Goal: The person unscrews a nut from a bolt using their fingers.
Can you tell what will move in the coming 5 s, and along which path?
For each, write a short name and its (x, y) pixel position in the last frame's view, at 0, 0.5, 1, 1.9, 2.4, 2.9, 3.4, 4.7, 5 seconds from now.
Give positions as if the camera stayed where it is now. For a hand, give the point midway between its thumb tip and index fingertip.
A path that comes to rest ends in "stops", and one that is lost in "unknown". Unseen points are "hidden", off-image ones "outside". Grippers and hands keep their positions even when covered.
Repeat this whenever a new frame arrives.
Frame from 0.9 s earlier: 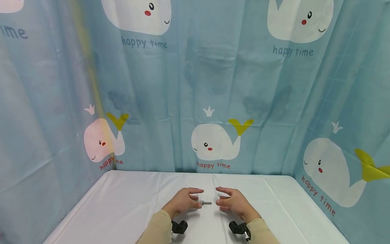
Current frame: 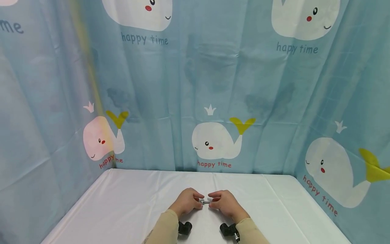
silver metal bolt: (206, 202) (206, 202) (206, 203) (206, 193) (205, 194) (202, 192) stops
small silver hex nut: (203, 202) (203, 202) (203, 203) (203, 193) (202, 194) (201, 192) (202, 193) (203, 191) (203, 190)
left hand: (199, 205) (199, 205) (199, 207) (200, 196) (199, 196) (197, 194) (199, 196) (199, 193) (200, 192)
right hand: (205, 203) (204, 205) (205, 206) (205, 198) (204, 197) (200, 189) stops

